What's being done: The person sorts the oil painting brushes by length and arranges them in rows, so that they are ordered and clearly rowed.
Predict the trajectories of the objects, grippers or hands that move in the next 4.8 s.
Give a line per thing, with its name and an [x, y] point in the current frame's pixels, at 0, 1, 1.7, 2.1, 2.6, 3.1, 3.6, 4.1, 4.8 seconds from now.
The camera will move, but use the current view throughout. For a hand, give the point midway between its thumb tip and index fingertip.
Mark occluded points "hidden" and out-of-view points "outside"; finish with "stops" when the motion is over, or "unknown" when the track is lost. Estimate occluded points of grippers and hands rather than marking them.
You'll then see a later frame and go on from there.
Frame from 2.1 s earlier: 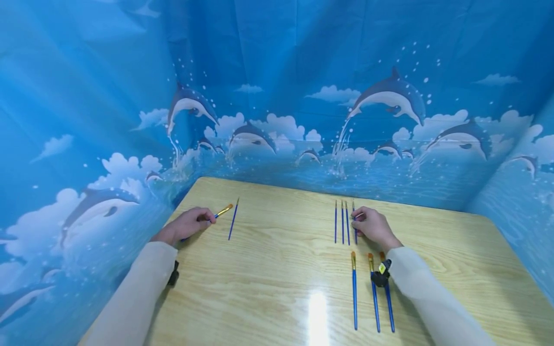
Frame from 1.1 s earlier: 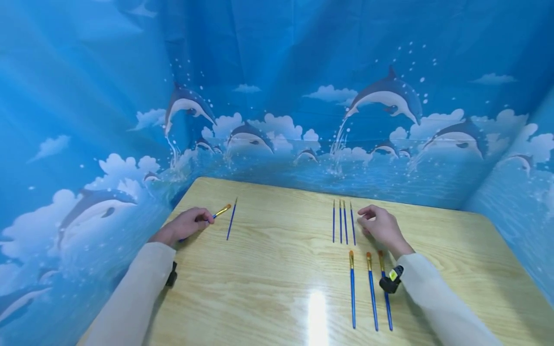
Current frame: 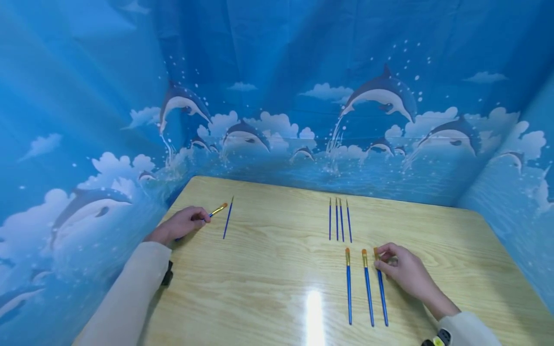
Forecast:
long blue flat paintbrush: [203, 218] [204, 219] [203, 220] [202, 223] [203, 220] [221, 226] [258, 242] [292, 258] [328, 277]
left hand: [206, 222] [206, 222] [202, 221] [201, 223] [202, 220] [226, 222] [265, 237] [298, 256] [334, 277]
right hand: [375, 259] [373, 271] stops

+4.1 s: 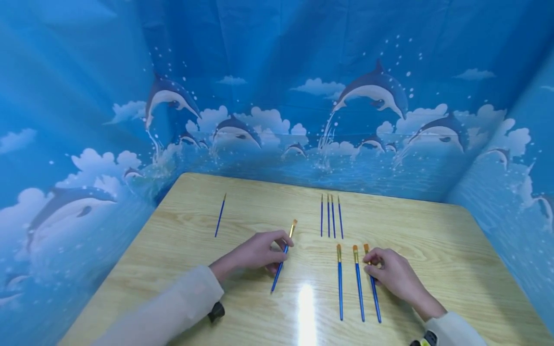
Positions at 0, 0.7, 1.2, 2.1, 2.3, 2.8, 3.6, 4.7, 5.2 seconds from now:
long blue flat paintbrush: [284, 256] [320, 274] [326, 279] stops
left hand: [290, 253] [325, 274] [334, 279] [335, 278] [333, 273] [296, 244] [235, 212] [223, 209] [224, 210]

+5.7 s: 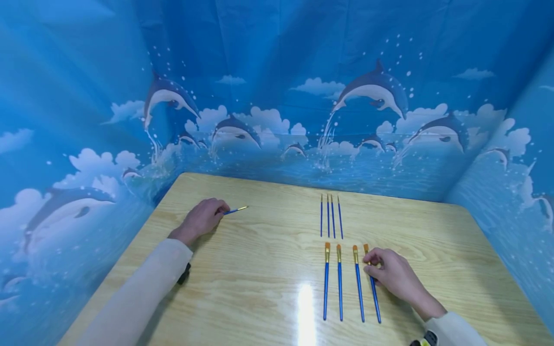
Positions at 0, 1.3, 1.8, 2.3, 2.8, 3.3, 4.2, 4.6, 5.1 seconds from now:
short thin blue paintbrush: [227, 213] [226, 216] [225, 217] [229, 214] [244, 214] [271, 217] [319, 217] [337, 212] [349, 217]
left hand: [225, 213] [224, 217] [223, 216] [229, 214] [246, 216] [276, 218] [324, 211] [340, 211] [353, 215]

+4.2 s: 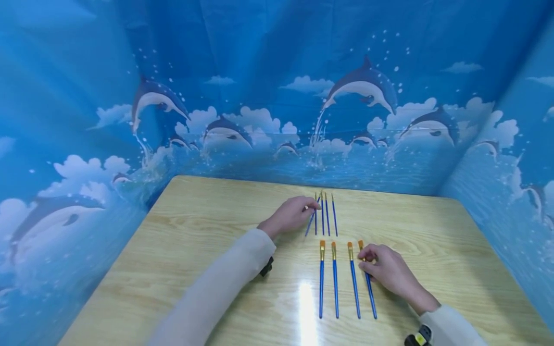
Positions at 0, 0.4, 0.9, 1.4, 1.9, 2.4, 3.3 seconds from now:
short thin blue paintbrush: [313, 215] [331, 210] [343, 214] stops
left hand: [318, 209] [334, 208] [347, 212] stops

